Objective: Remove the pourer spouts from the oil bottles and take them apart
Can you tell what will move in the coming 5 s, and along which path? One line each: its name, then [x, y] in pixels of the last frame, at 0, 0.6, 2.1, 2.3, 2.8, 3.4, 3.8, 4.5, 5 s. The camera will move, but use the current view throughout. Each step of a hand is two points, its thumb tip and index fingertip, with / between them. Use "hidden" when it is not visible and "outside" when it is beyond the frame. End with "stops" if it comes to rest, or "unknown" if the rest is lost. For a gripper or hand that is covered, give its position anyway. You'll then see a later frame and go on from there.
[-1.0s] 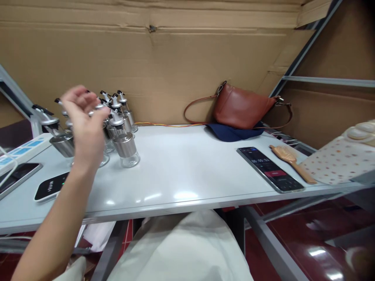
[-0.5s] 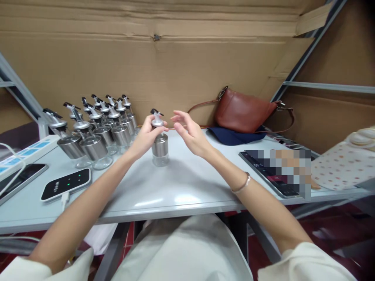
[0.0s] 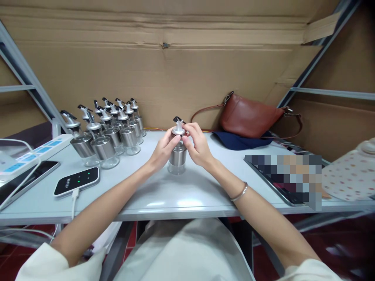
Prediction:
glass oil bottle with steel sleeve: [178, 155] [181, 163] [182, 168] [181, 167] [144, 155] [131, 153] [129, 149] stops
silver pourer spout: [179, 128] [184, 133] [185, 127] [194, 121] [209, 129] [193, 192] [194, 197] [181, 157] [182, 158]
black spout lever: [179, 119] [185, 123] [179, 118] [189, 113] [191, 157] [192, 201] [194, 201] [184, 153] [186, 148]
black rubber stopper: hidden hidden [190, 132] [198, 127] [196, 156] [195, 184] hidden hidden hidden
left hand: [183, 136]/[186, 128] [186, 139]/[189, 136] [186, 139]/[191, 137] [186, 138]/[190, 136] [141, 125]/[148, 126] [132, 119]/[139, 118] [205, 190]/[198, 188] [181, 145]/[186, 159] [183, 144]/[189, 157]
right hand: [183, 137]/[177, 127] [190, 141]/[181, 131] [193, 118]/[182, 131] [206, 112]/[192, 127] [224, 105]/[207, 122] [185, 162]/[183, 157] [186, 161]/[190, 161] [177, 146]/[187, 160] [176, 148]/[184, 160]

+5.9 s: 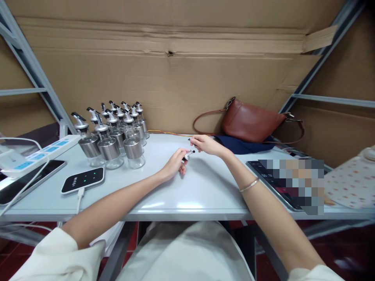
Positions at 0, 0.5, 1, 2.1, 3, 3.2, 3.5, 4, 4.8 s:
black spout lever: [192, 143] [203, 149] [202, 150] hidden hidden [202, 149] stops
small black spout cap: [194, 151] [194, 157] [195, 155] hidden hidden hidden hidden hidden [208, 158]
left hand: [185, 152]/[189, 153] [190, 162]/[187, 156] [189, 158]/[187, 155] [193, 162]/[183, 159] [186, 148]/[186, 154] [187, 149]/[182, 151] [187, 152]/[180, 151] [188, 154]/[181, 151] [190, 157]/[181, 151]
right hand: [190, 141]/[194, 148] [207, 150]/[205, 150] [205, 152]/[201, 154] [187, 151]/[199, 157] [191, 145]/[196, 153] [199, 143]/[198, 147] [209, 146]/[206, 148] [207, 153]/[207, 154] [212, 150]/[202, 149]

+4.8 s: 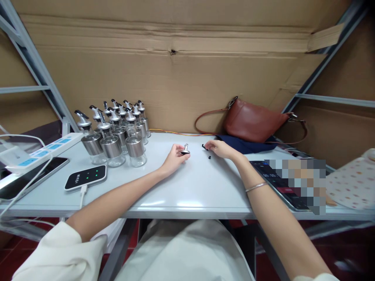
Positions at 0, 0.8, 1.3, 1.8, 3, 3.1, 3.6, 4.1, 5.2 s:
silver pourer spout: [185, 150] [185, 152] [186, 152] [182, 154] [188, 150] [186, 149] [179, 139] [178, 141] [182, 141]
black rubber stopper: [184, 154] hidden hidden hidden [185, 147] [183, 145] [176, 138] [174, 141] [178, 136]
left hand: [191, 156]/[183, 150] [191, 159]/[184, 150] [192, 157]/[185, 150] [190, 158]/[182, 152] [183, 146]/[181, 152] [181, 142]/[178, 150] [175, 132]/[171, 144] [180, 136]/[175, 146] [175, 131]/[175, 137]
right hand: [213, 149]/[203, 148] [211, 149]/[204, 152] [208, 151]/[198, 148] [195, 143]/[192, 137] [187, 150]/[190, 158] [184, 148]/[186, 156] [178, 140]/[180, 145] [181, 143]/[181, 145] [181, 137]/[183, 146]

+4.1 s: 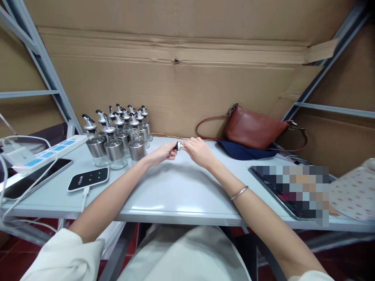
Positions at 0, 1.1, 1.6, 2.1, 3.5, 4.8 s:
silver pourer spout: [180, 146] [184, 145] [176, 162] [177, 161] [181, 158] [181, 161]
glass oil bottle with steel sleeve: [115, 151] [115, 151] [115, 151] [115, 151] [156, 157] [171, 163]
silver pourer spout: [108, 128] [108, 128] [108, 128] [108, 128] [154, 128] [172, 137]
black spout lever: [106, 119] [106, 119] [106, 119] [106, 119] [155, 120] [172, 129]
left hand: [182, 141]/[177, 151] [177, 135]/[177, 142] [172, 143]/[176, 141] [174, 138]/[181, 135] [159, 132]/[159, 119] [170, 158]/[167, 141]
right hand: [183, 147]/[183, 150] [183, 142]/[185, 151] [181, 165]/[179, 165] [185, 162]/[183, 157] [185, 157]/[182, 156] [174, 145]/[173, 134]

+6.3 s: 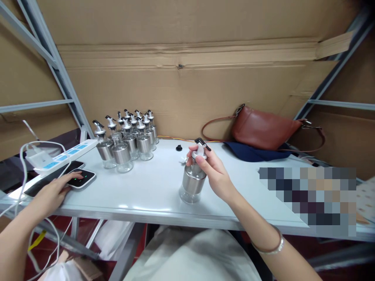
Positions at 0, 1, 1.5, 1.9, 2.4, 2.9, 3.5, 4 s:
glass oil bottle with steel sleeve: [193, 183] [199, 185] [194, 195] [196, 192] [154, 170] [143, 156] stops
silver pourer spout: [200, 151] [206, 154] [202, 160] [211, 143] [221, 170] [216, 173] [208, 179] [204, 181]
black spout lever: [203, 144] [210, 147] [207, 152] [209, 134] [222, 165] [216, 165] [209, 171] [206, 172]
left hand: [70, 184]/[82, 178] [210, 164]/[215, 159] [197, 165]/[207, 158] [196, 166]/[208, 166] [159, 152]/[155, 142] [148, 149]/[144, 140] [210, 194]/[205, 183] [210, 197]/[205, 183]
right hand: [197, 155]/[190, 149] [207, 157]/[196, 150] [201, 164]/[191, 155] [218, 137]/[200, 145] [225, 170]/[218, 165] [217, 174]/[211, 173] [206, 183]/[216, 180] [211, 182]/[213, 184]

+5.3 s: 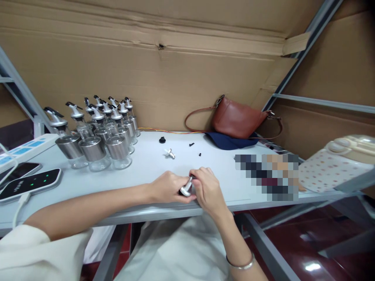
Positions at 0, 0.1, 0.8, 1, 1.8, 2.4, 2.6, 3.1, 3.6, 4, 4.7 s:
silver pourer spout: [186, 188] [188, 189] [187, 190] [188, 189] [180, 162] [171, 145] [169, 146] [171, 148] [174, 150] [174, 150] [169, 146]
black spout lever: [192, 176] [193, 174] [194, 142] stops
small black spout cap: hidden hidden [193, 179] [194, 179] [187, 157] [178, 140] [175, 141] [178, 145] [180, 147] [180, 148] [195, 134]
left hand: [194, 197]/[183, 192] [195, 198]/[184, 193] [192, 197]/[183, 193] [193, 199]/[185, 193] [186, 166]/[178, 161] [174, 151]/[170, 147] [169, 147]/[168, 147] [171, 149]/[170, 150] [173, 155]/[174, 151] [174, 155]/[175, 151] [171, 151]/[170, 147]
right hand: [192, 177]/[187, 180] [195, 175]/[190, 184] [197, 140]/[196, 140] [196, 145]/[194, 145] [199, 147]/[192, 147] [198, 146]/[190, 146] [204, 151]/[198, 151] [200, 155]/[199, 156] [197, 151]/[199, 152] [179, 145]/[183, 151] [195, 133]/[194, 135]

